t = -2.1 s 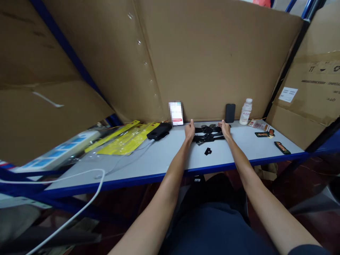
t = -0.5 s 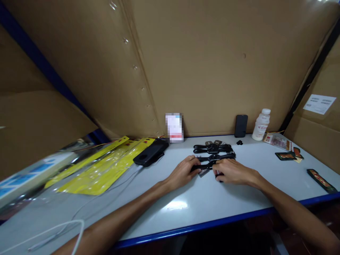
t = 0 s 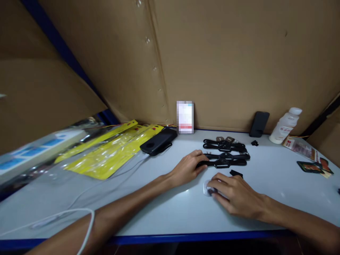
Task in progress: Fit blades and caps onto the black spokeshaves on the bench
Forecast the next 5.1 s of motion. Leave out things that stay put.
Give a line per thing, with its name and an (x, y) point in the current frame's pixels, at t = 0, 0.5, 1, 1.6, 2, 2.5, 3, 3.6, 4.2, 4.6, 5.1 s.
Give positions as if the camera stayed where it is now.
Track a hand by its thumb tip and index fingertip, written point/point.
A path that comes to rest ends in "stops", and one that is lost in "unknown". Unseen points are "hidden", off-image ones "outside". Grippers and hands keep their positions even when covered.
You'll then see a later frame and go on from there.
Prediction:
black spokeshave: (222, 164) (221, 164) (217, 168) (218, 173) stops
slotted steel blade: (209, 188) (214, 199) (231, 198) (219, 167) (218, 169) (218, 171) (218, 171) (218, 171) (218, 171) hidden hidden
black spokeshave cap: (236, 174) (236, 174) (236, 174) (236, 174) (236, 174) (236, 174) (242, 171) (227, 164) (218, 171) stops
left hand: (206, 165)/(209, 164) (205, 166)/(209, 164) (200, 168)/(207, 167) (205, 170)/(211, 171) (205, 171)/(211, 171) (207, 174)/(212, 172) (206, 173)/(211, 172) (207, 173)/(214, 167) stops
right hand: (213, 192)/(208, 190) (209, 213)/(205, 195) (230, 206)/(229, 191) (219, 164)/(222, 161) (220, 167)/(219, 165) (233, 155)/(238, 160) (244, 173)/(238, 169) (228, 165)/(232, 161) (218, 171)/(221, 171) (222, 173)/(220, 164) (227, 177)/(219, 170)

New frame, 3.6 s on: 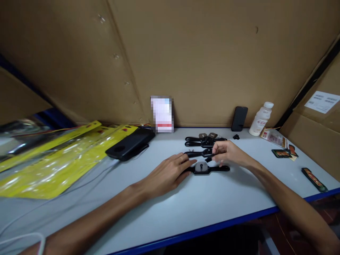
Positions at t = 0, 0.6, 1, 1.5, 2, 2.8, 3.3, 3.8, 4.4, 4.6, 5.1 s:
black spokeshave cap: (209, 159) (201, 167) stops
small silver screw: hidden hidden hidden hidden hidden (232, 142) (230, 142) (202, 163) stops
left hand: (190, 170)/(198, 163) (190, 169)/(198, 163) (190, 170)/(198, 164) (191, 170)/(200, 163) (190, 171)/(198, 163) (190, 171)/(198, 164) (190, 170)/(198, 164) (191, 170)/(193, 170) (191, 169)/(194, 170) (197, 175)/(197, 165) (198, 174)/(196, 169)
right hand: (211, 159)/(214, 156) (202, 166)/(205, 167) (206, 168)/(204, 160) (211, 171)/(203, 166) (234, 129)/(233, 136) (227, 148)/(228, 145) (230, 145)/(228, 144) (204, 163)/(200, 164) (205, 163)/(197, 168) (205, 164)/(198, 166) (203, 166)/(202, 165)

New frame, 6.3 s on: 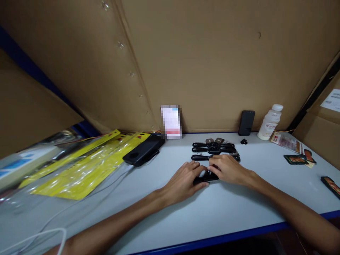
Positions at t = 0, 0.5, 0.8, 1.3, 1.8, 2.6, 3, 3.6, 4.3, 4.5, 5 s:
right hand: (209, 167)/(210, 171) (211, 174)/(207, 174) (213, 174)/(210, 179) (210, 173)/(206, 175) (210, 173)/(213, 177) (209, 171)/(209, 174) (209, 173)/(208, 174) (208, 169)/(212, 177) (217, 165)/(220, 174) (217, 169)/(220, 177) (209, 170)/(212, 179)

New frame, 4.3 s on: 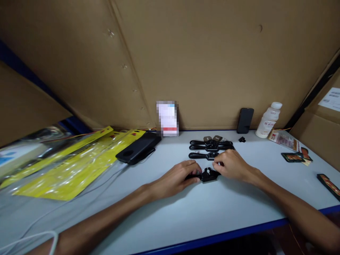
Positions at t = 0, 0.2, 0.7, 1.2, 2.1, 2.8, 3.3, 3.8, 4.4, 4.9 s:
right hand: (215, 163)/(218, 172) (215, 167)/(218, 175) (207, 168)/(210, 177) (207, 165)/(215, 176) (212, 164)/(218, 175) (212, 164)/(217, 174) (212, 164)/(217, 174) (213, 169)/(213, 176) (212, 172)/(212, 180) (209, 173)/(208, 170)

